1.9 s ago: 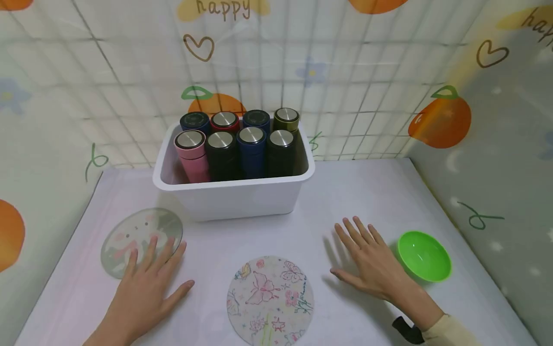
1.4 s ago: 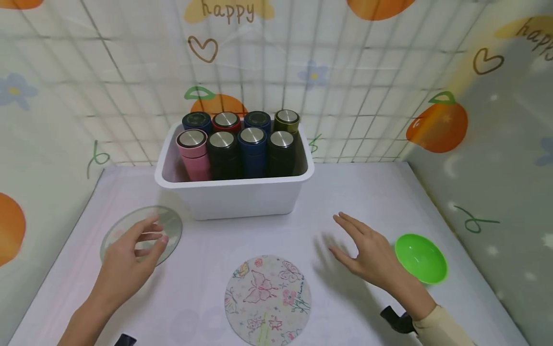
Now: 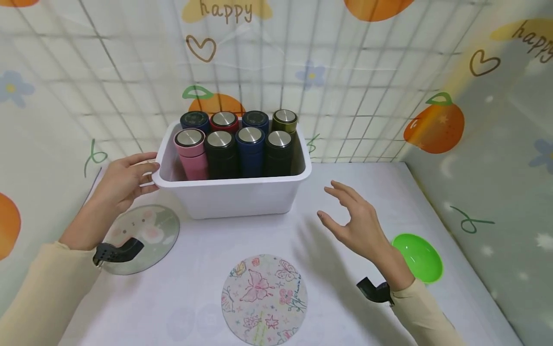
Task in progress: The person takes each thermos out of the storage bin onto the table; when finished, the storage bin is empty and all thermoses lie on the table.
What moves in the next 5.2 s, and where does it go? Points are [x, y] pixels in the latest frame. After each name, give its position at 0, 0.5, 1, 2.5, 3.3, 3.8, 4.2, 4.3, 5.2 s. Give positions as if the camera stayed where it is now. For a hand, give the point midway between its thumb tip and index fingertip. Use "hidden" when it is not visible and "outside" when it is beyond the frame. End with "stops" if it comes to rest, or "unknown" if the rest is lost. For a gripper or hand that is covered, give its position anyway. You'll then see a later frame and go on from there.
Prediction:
black thermos with silver lid top: [278, 155] [278, 155] [278, 155] [279, 156] [281, 150] [287, 139] [297, 129] [300, 125] [341, 100]
right hand: [321, 203] [313, 171] [297, 150] [273, 146] [277, 137] [287, 120] [302, 101] [306, 96] [355, 69]

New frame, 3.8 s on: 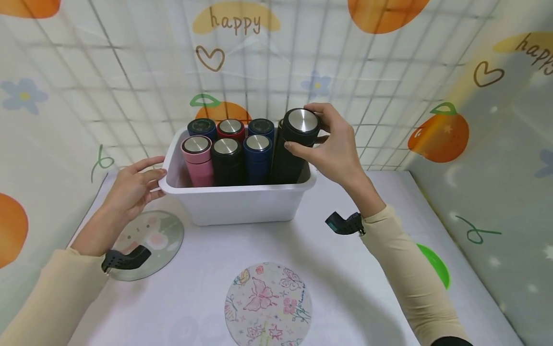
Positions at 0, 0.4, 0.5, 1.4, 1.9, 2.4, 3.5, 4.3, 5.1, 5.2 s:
black thermos with silver lid top: [294, 147] [306, 137] [310, 134] [347, 110] [347, 125] [338, 141] [326, 155] [328, 155] [320, 155] [320, 155]
right hand: [294, 128] [309, 110] [313, 105] [362, 79] [362, 95] [346, 114] [329, 132] [331, 130] [333, 117] [334, 116]

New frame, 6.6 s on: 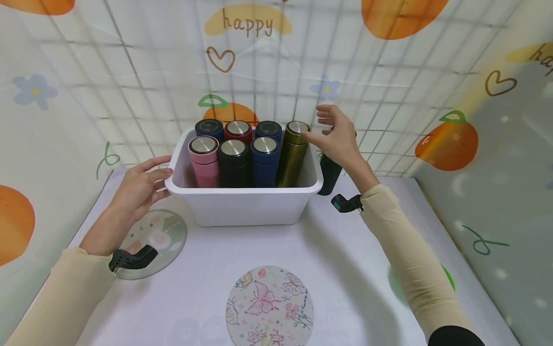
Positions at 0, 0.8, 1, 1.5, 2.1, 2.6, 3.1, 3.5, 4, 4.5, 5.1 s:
gold thermos: [293, 155] [293, 155] [293, 155] [292, 156] [293, 159] [295, 157] [295, 157] [296, 155] [295, 153] [298, 148] [304, 138]
right hand: [308, 121] [295, 129] [294, 130] [292, 132] [292, 138] [293, 134] [295, 132] [293, 131] [292, 127] [297, 120] [305, 108]

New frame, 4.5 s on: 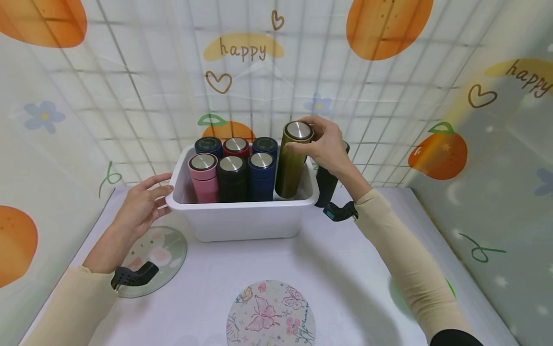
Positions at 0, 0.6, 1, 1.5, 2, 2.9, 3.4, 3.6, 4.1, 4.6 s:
gold thermos: [293, 161] [298, 151] [306, 142] [323, 132] [340, 129] [379, 137] [387, 148] [387, 152] [383, 162] [376, 167]
right hand: [291, 135] [298, 123] [308, 112] [330, 103] [353, 97] [396, 106] [400, 119] [399, 124] [392, 136] [383, 142]

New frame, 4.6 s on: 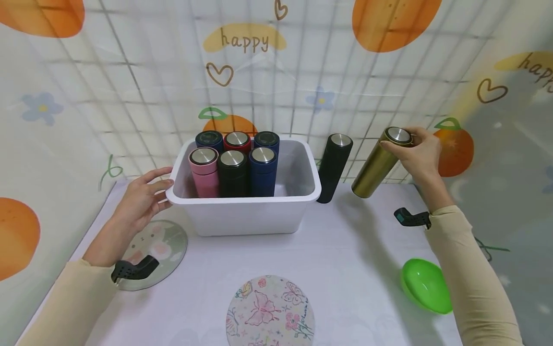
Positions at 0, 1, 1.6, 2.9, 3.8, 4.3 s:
gold thermos: [380, 163] [370, 168] [370, 170] [375, 175] stops
right hand: [388, 138] [373, 144] [373, 146] [390, 138] [373, 137] [364, 141]

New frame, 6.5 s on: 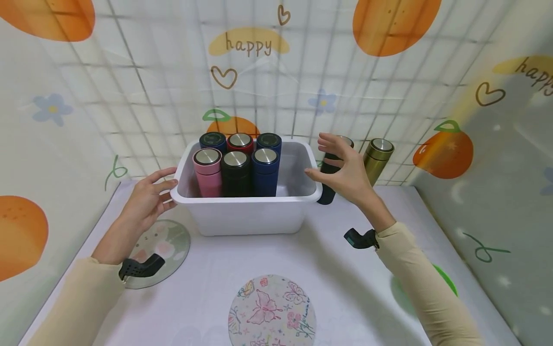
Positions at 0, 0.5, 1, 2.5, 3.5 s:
right hand: [311, 154] [303, 157] [298, 158] [273, 161] [269, 161]

